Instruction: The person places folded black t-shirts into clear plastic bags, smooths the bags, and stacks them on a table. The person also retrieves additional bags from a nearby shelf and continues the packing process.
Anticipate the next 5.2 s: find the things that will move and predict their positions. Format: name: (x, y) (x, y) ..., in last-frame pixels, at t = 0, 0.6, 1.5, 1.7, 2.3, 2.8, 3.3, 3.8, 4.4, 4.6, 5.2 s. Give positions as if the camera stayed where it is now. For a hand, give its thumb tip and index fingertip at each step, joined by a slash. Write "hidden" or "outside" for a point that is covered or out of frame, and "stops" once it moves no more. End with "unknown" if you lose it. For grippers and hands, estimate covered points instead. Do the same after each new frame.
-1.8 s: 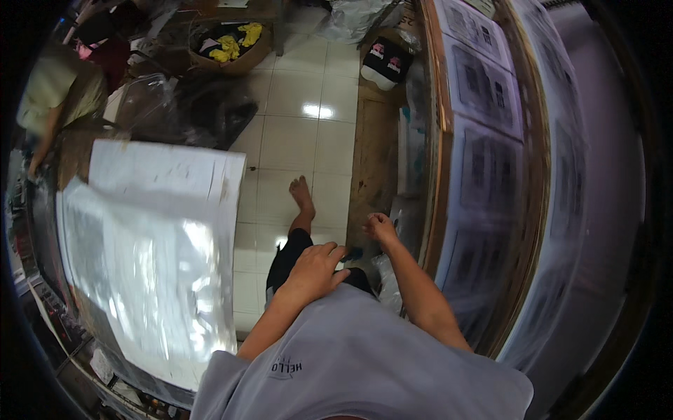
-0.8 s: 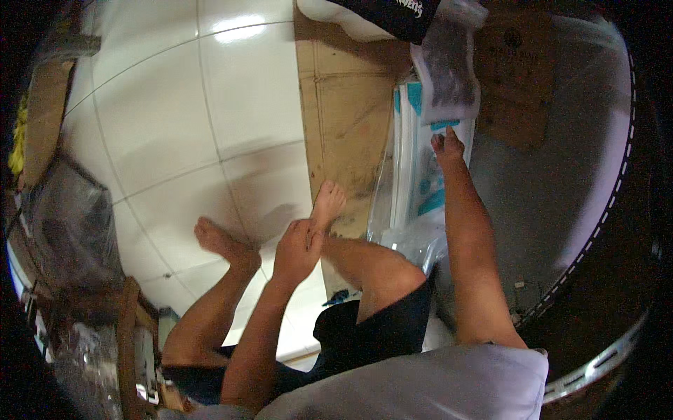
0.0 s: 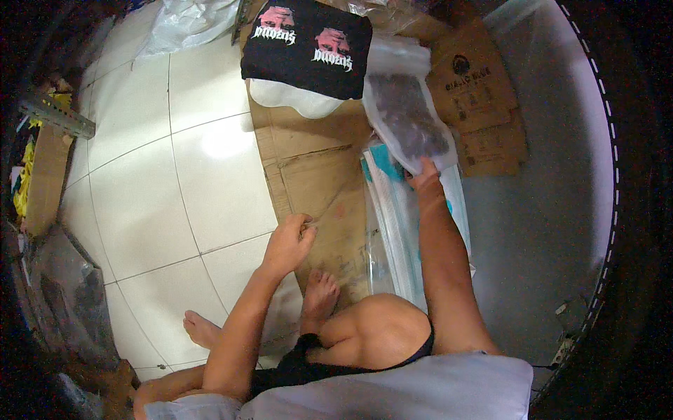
stack of clear plastic bags: (407, 110) (409, 113) (396, 197) (382, 191) (367, 180) (364, 181) (356, 180) (363, 184) (355, 178) (352, 172) hidden
left hand: (312, 229)/(306, 221) (342, 243)/(336, 235) (354, 266)/(352, 256) (341, 263)/(342, 260) (336, 262)/(336, 265) (329, 264)/(334, 262) (323, 277)/(327, 269) (337, 270)/(336, 266) (331, 269)/(334, 274) (331, 259)/(335, 270) (216, 365)/(223, 357)
right hand: (417, 151)/(415, 152) (435, 152)/(429, 148) (360, 283)/(349, 285) (393, 242)/(385, 238) (389, 125)/(377, 108) (386, 128)/(386, 110) (385, 129)/(384, 119) (387, 131)/(385, 122) (403, 126)/(398, 117) (437, 145)/(432, 132) (383, 315)/(383, 267)

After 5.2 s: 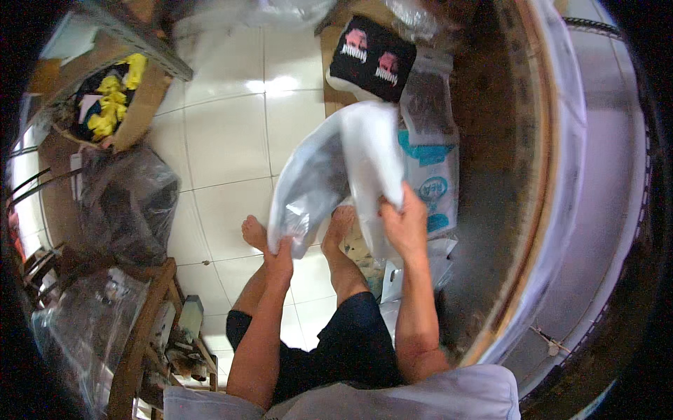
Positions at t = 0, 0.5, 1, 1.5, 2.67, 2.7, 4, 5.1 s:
stack of clear plastic bags: (334, 168) (356, 356) hidden hidden hidden hidden hidden outside
left hand: (287, 236)/(285, 237) (287, 308)/(286, 288) outside outside unknown
right hand: (386, 202)/(389, 186) outside unknown

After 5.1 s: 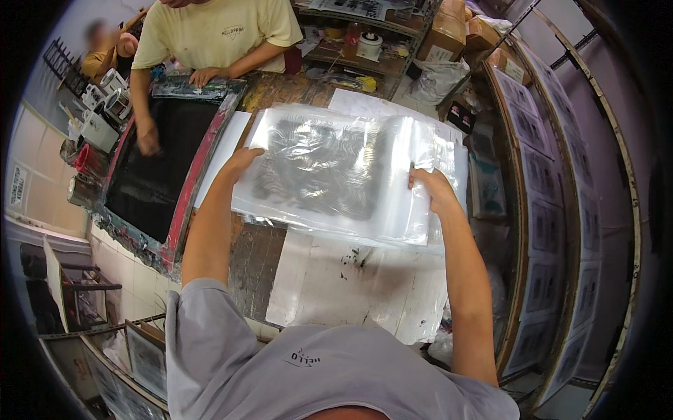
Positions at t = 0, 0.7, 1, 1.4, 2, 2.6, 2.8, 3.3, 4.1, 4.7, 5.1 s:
stack of clear plastic bags: (328, 173) (332, 170) (330, 169) (325, 168) (323, 167) (319, 154) (319, 159) (314, 157) (343, 186) stops
left hand: (262, 153)/(256, 155) (266, 156)/(261, 154) (261, 156)/(248, 142) (282, 171)/(271, 149) (278, 173)/(268, 150) (272, 168)/(265, 146) (284, 171)/(279, 150) (289, 183)/(285, 157) (305, 184)/(303, 164) (297, 172)/(295, 158) (287, 187)/(284, 173)
right hand: (414, 174)/(411, 176) (342, 173)/(340, 158) (334, 185)/(328, 166) (326, 186)/(324, 165) (298, 187)/(307, 166) (324, 206)/(329, 176) (323, 208)/(329, 177) (320, 204)/(328, 177) (417, 335)/(421, 327) (418, 347)/(417, 344) (377, 368)/(379, 368)

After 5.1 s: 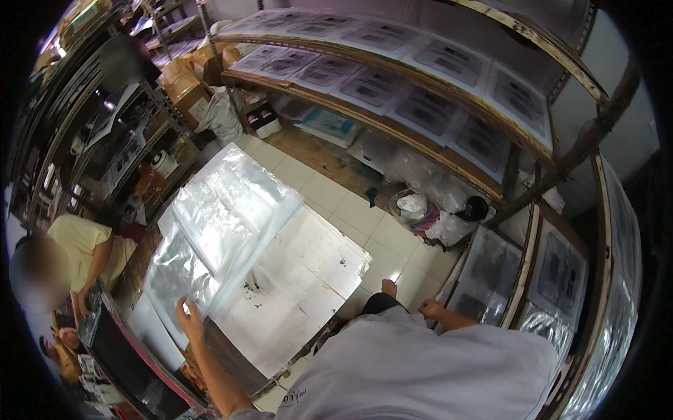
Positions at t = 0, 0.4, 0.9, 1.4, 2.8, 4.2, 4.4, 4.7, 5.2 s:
stack of clear plastic bags: (185, 271) (185, 271) (185, 271) (185, 271) (185, 271) (185, 271) (185, 271) (177, 286) (177, 287)
left hand: (190, 304)/(182, 299) (198, 304)/(192, 299) (204, 260)/(190, 262) (195, 232)/(176, 240) (198, 228)/(182, 241) (190, 218)/(186, 236) (176, 254)/(175, 269) (208, 299)/(212, 333) (209, 288)/(211, 328)
right hand: (417, 309)/(421, 307) (419, 252)/(419, 252) (444, 262)/(444, 264) (446, 247)/(446, 249) (410, 202)/(414, 203) (182, 269)/(181, 280) (176, 269)/(172, 279) (169, 260)/(164, 251) (175, 256)/(164, 252)

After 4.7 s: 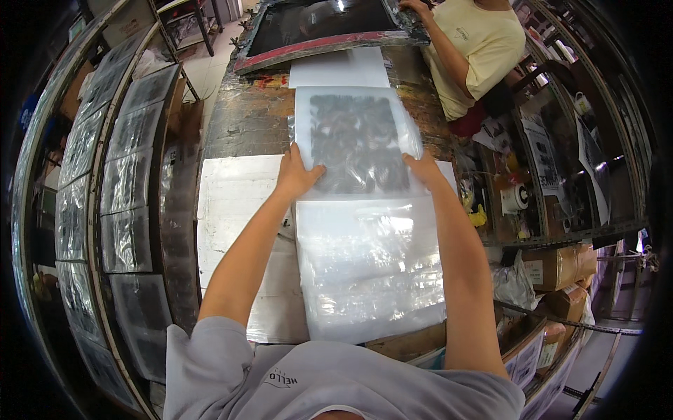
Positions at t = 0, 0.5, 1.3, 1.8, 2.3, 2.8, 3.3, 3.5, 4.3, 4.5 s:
stack of clear plastic bags: (355, 147) (353, 146) (350, 142) (350, 143) (344, 135) (347, 134) (358, 135) stops
left hand: (323, 168)/(294, 142) (332, 180)/(297, 146) (330, 180)/(307, 148) (328, 187)/(326, 177) (329, 187)/(329, 181) (286, 212)/(287, 197) (217, 264)/(220, 256) (227, 268)/(226, 260) (229, 251)/(220, 242) (233, 250)/(225, 241)
right hand: (406, 153)/(421, 152) (402, 164)/(419, 153) (390, 187)/(391, 176) (390, 193)/(395, 191) (379, 167)/(380, 158) (372, 178)/(373, 167) (404, 182)/(404, 169) (456, 262)/(455, 249) outside outside

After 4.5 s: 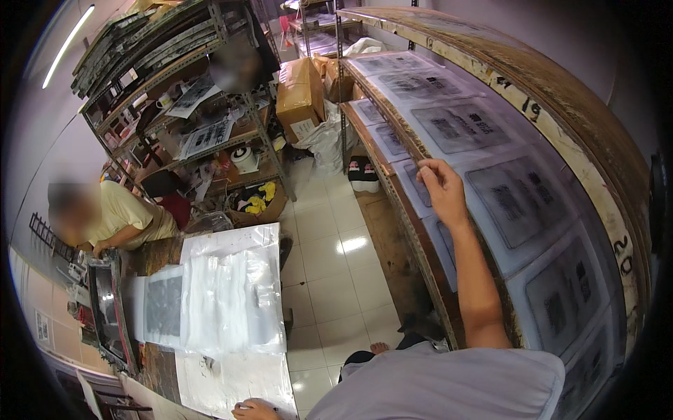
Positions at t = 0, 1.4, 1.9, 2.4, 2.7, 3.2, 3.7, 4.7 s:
right hand: (424, 169)/(420, 166) (427, 184)/(429, 162) (430, 185)/(436, 157) (429, 191)/(430, 164) (429, 194)/(429, 168) (424, 194)/(428, 171) stops

